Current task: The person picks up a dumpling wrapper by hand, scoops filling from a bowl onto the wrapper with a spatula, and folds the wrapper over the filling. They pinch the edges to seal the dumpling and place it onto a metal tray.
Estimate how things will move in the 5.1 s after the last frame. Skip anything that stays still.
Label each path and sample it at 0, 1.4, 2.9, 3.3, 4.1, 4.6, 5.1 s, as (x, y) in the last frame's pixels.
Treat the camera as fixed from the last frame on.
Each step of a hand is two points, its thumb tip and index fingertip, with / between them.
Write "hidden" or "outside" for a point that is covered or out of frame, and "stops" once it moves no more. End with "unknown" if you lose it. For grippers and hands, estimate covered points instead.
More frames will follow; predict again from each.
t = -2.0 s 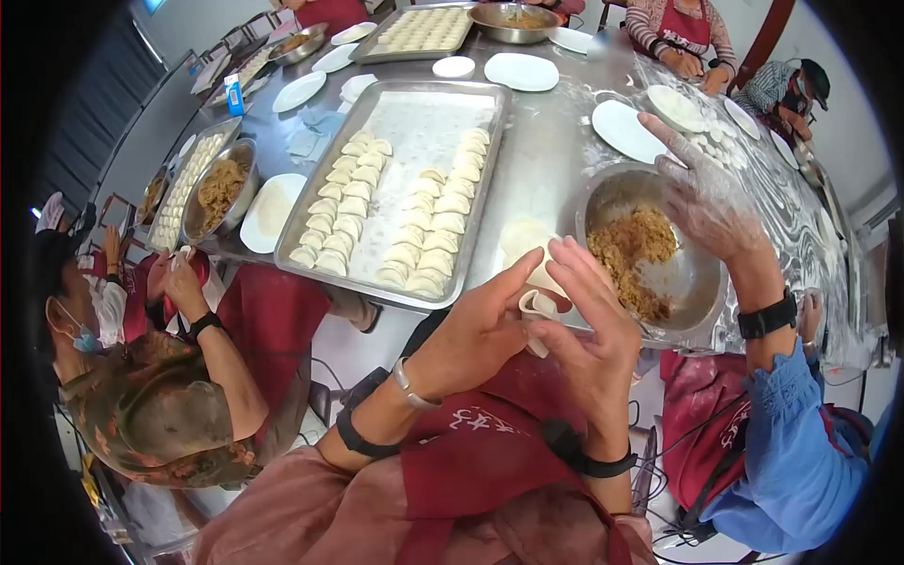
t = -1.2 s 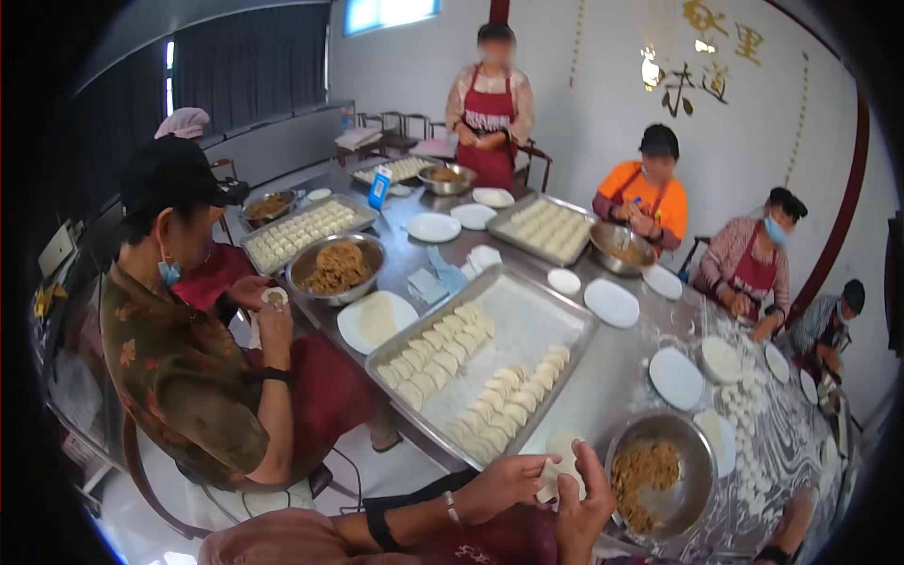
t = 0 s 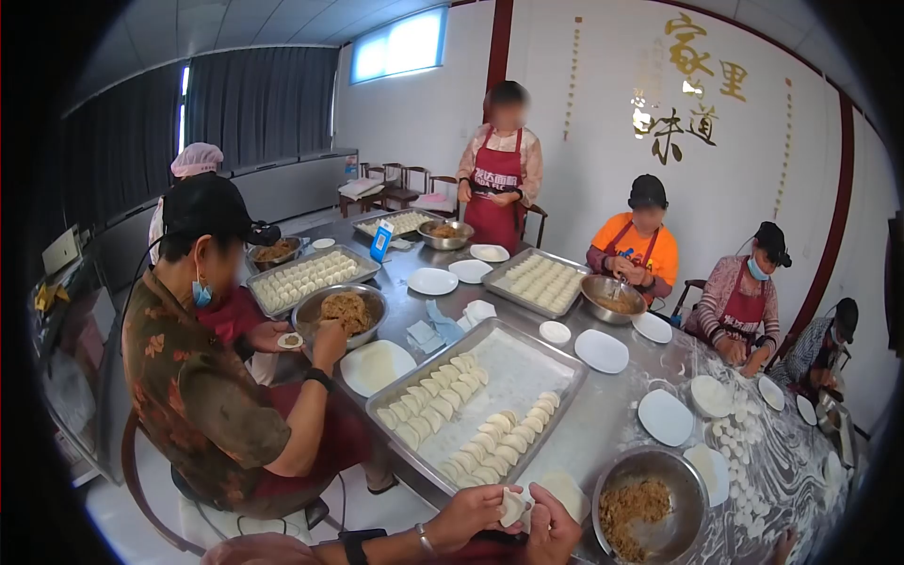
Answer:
folded dumpling: (513, 507) hidden (541, 508) (561, 506) (574, 523) (565, 545) (559, 531)
left hand: (506, 509)/(520, 495) (527, 502)/(532, 500) (530, 509)/(534, 501) (553, 513)/(563, 498) (570, 536)/(587, 508) (559, 544)/(576, 518) (557, 538)/(571, 517)
right hand: (538, 505)/(538, 489) (579, 511)/(582, 498) (568, 515)/(572, 505) (565, 522)/(581, 503) (568, 529)/(580, 520) (551, 542)/(561, 526) (550, 531)/(559, 520)

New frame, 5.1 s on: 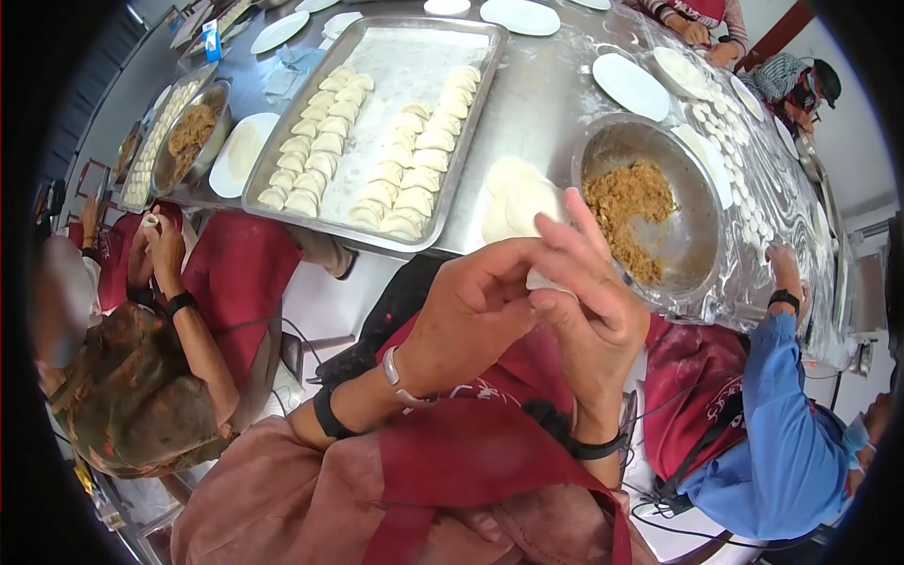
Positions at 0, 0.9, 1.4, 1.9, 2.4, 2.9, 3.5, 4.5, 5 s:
folded dumpling: (542, 281) (522, 288) (531, 275) (511, 290) (511, 316) (526, 304) (545, 290) (555, 294) (541, 291)
left hand: (544, 296)/(555, 245) (505, 249)/(545, 239) (520, 253)/(553, 229) (515, 258)/(534, 248) (534, 331)/(545, 293) (532, 314)/(555, 290) (536, 309)/(562, 270) (539, 312)/(559, 275) (538, 313)/(555, 279)
right hand: (525, 287)/(534, 258) (507, 304)/(526, 228) (552, 269)/(557, 249) (532, 288)/(525, 251) (520, 312)/(500, 276) (530, 304)/(524, 287) (551, 283)/(550, 263) (535, 315)/(559, 255) (519, 313)/(532, 266)

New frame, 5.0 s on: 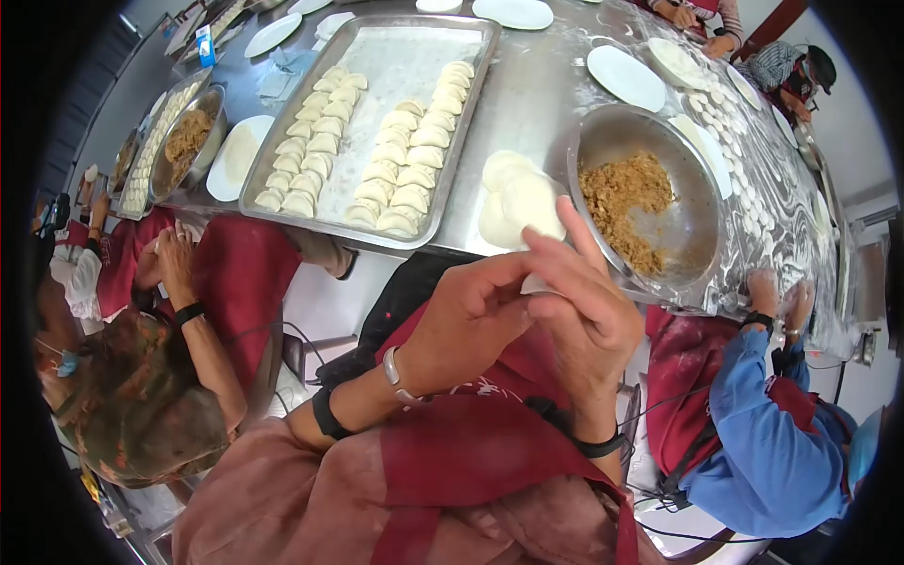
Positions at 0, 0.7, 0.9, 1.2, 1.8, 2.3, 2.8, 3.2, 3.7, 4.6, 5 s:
folded dumpling: (537, 285) (533, 268) (520, 276) (516, 279) (514, 274) (391, 120) (411, 81) (418, 91) stops
left hand: (535, 308)/(552, 272) (485, 242)/(538, 238) (498, 239)/(543, 240) (489, 228)/(537, 235) (518, 266)/(528, 248) (393, 125)/(405, 99) (411, 86)/(419, 73) (416, 95)/(426, 86) (414, 87)/(432, 81) (543, 190)/(537, 180) (548, 189)/(547, 175)
right hand: (515, 308)/(527, 260) (514, 279)/(524, 226) (505, 286)/(518, 225) (518, 289)/(527, 232) (509, 264)/(516, 236) (581, 290)/(575, 270) (600, 298)/(591, 285) (598, 282)/(591, 277) (596, 286)/(591, 278) (595, 344)/(598, 327) (603, 350)/(604, 334)

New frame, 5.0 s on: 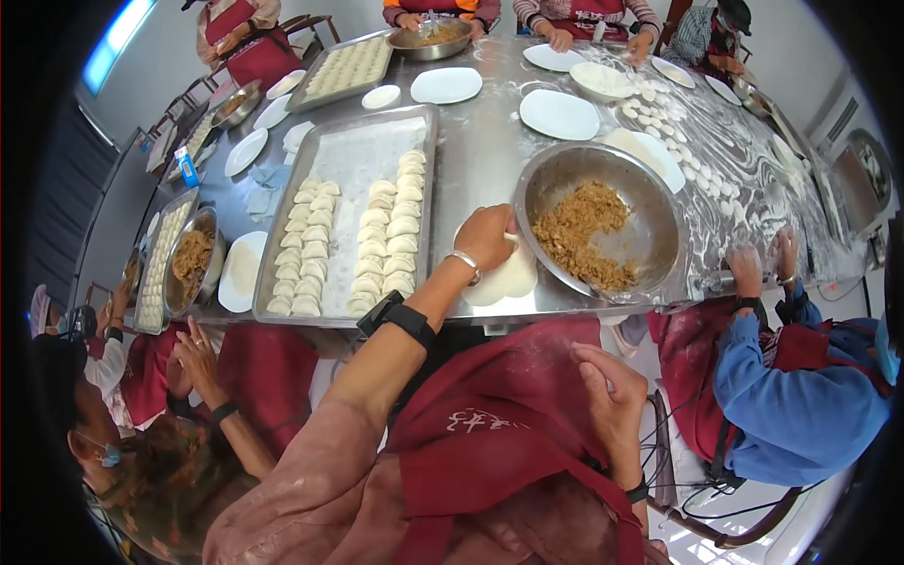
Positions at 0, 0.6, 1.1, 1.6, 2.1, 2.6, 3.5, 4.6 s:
round dumpling wrapper: (501, 263) (498, 253) (475, 248) (487, 274) (492, 287) (520, 310) (558, 237) (529, 269)
metal spatula: (600, 297) (600, 297) (600, 297) (594, 293) (611, 285) (638, 251) (646, 236) (603, 281)
left hand: (510, 244)/(505, 232) (487, 236)/(489, 232) (468, 238)/(467, 229) (471, 284)/(478, 274) (476, 270)/(486, 259) (501, 296)/(520, 283) (530, 208)/(568, 207) (492, 239)/(539, 238)
right hand: (584, 365)/(582, 351) (608, 335)/(603, 327) (613, 320)/(625, 304) (596, 303)/(602, 281) (613, 273)/(615, 267) (655, 238)/(653, 243) (675, 237)/(667, 231) (653, 277)/(640, 271)

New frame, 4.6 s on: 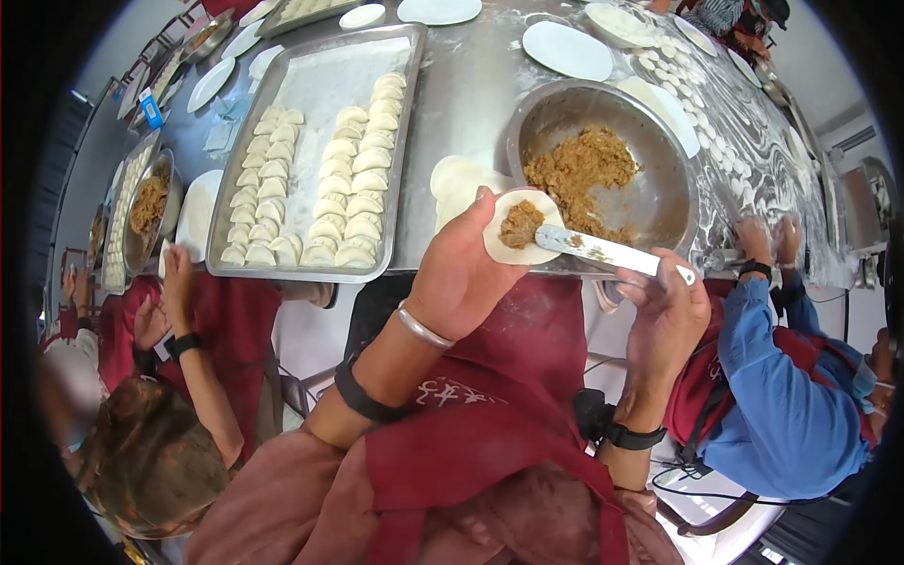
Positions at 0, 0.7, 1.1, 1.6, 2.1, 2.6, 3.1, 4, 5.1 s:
round dumpling wrapper: (523, 227) (535, 259) (533, 275) (539, 269) (549, 280) (545, 253) (565, 256) (610, 277) (614, 248)
metal spatula: (610, 253) (595, 260) (596, 266) (601, 267) (616, 275) (650, 241) hidden hidden hidden
left hand: (479, 187)/(540, 190) (501, 209)/(551, 220) (510, 212)/(559, 245) (507, 205)/(566, 238) (533, 207)/(575, 252) (510, 193)/(558, 219) (526, 194)/(580, 222) (622, 310)/(618, 258) (610, 259)/(614, 222)
right hand: (671, 260)/(656, 249) (655, 268)/(638, 256) (659, 265)/(642, 254) (660, 273)/(644, 262) (665, 284)/(651, 268) (666, 262)/(670, 252) (605, 298)/(621, 261) (630, 288)/(639, 277) (642, 272)/(647, 242)

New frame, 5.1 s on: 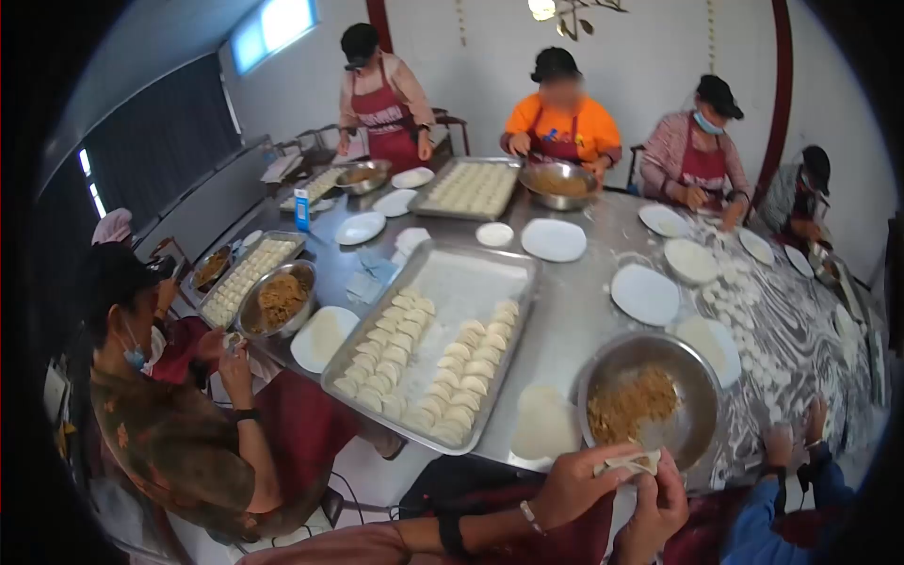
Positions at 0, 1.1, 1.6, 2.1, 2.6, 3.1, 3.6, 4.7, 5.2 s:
round dumpling wrapper: (630, 462) (638, 478) (645, 484) (642, 487) (640, 483) (634, 481) (627, 485) (622, 493) (613, 506)
left hand: (624, 468)/(633, 445) (633, 488)/(643, 462) (638, 491)/(648, 464) (635, 499)/(650, 473) (639, 499)/(648, 463) (632, 489)/(646, 459) (625, 495)/(643, 467) (619, 506)/(639, 464) (605, 512)/(632, 465)
right hand: (647, 479)/(656, 459) (645, 491)/(663, 474) (646, 494)/(662, 482) (638, 501)/(662, 480) (653, 489)/(661, 478) (641, 489)/(653, 481) (630, 492)/(648, 471) (620, 497)/(633, 488) (599, 503)/(618, 484)

